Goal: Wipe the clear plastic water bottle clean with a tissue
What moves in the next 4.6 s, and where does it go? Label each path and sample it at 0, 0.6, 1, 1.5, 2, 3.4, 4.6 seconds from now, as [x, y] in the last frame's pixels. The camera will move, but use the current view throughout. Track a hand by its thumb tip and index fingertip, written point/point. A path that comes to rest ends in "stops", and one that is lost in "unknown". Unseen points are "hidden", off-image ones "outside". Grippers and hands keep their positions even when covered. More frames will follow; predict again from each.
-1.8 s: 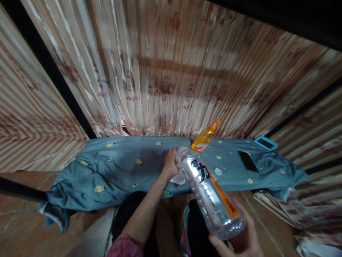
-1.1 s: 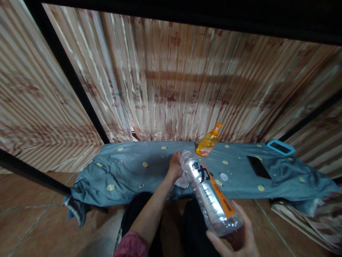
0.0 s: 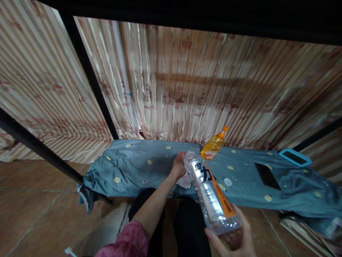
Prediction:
right hand: [210, 222]/[233, 205] [208, 222]/[236, 205] [208, 223]/[234, 205] [208, 222]/[235, 206] [208, 222]/[232, 206] [207, 223]/[233, 206] [208, 221]/[240, 205]

